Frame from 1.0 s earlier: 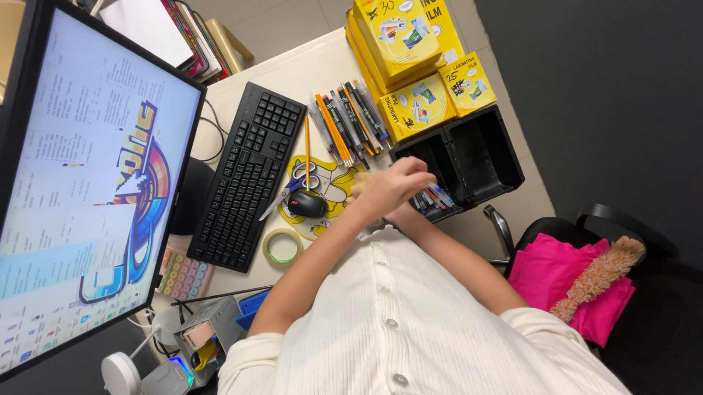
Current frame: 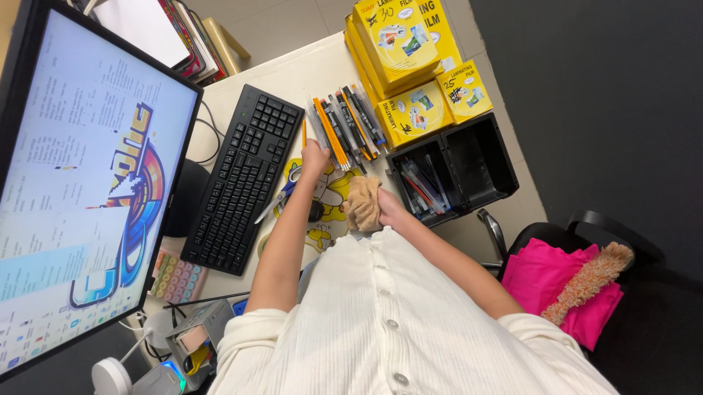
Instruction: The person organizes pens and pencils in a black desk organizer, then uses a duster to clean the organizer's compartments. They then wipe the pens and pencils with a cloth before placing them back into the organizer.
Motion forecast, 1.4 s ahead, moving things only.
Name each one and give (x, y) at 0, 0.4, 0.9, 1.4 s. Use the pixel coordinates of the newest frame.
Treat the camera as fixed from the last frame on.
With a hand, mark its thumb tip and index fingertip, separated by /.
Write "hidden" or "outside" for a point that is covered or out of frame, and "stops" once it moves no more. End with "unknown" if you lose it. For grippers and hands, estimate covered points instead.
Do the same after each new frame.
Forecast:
clear gray pen: (319, 129) (338, 165) (354, 206) (336, 187)
left hand: (328, 148)/(318, 145) (351, 188)/(340, 186) (353, 216)/(347, 214) (324, 162)/(330, 164)
right hand: (369, 182)/(353, 184) (372, 177)/(359, 174) (377, 167)/(370, 165) (355, 199)/(344, 198)

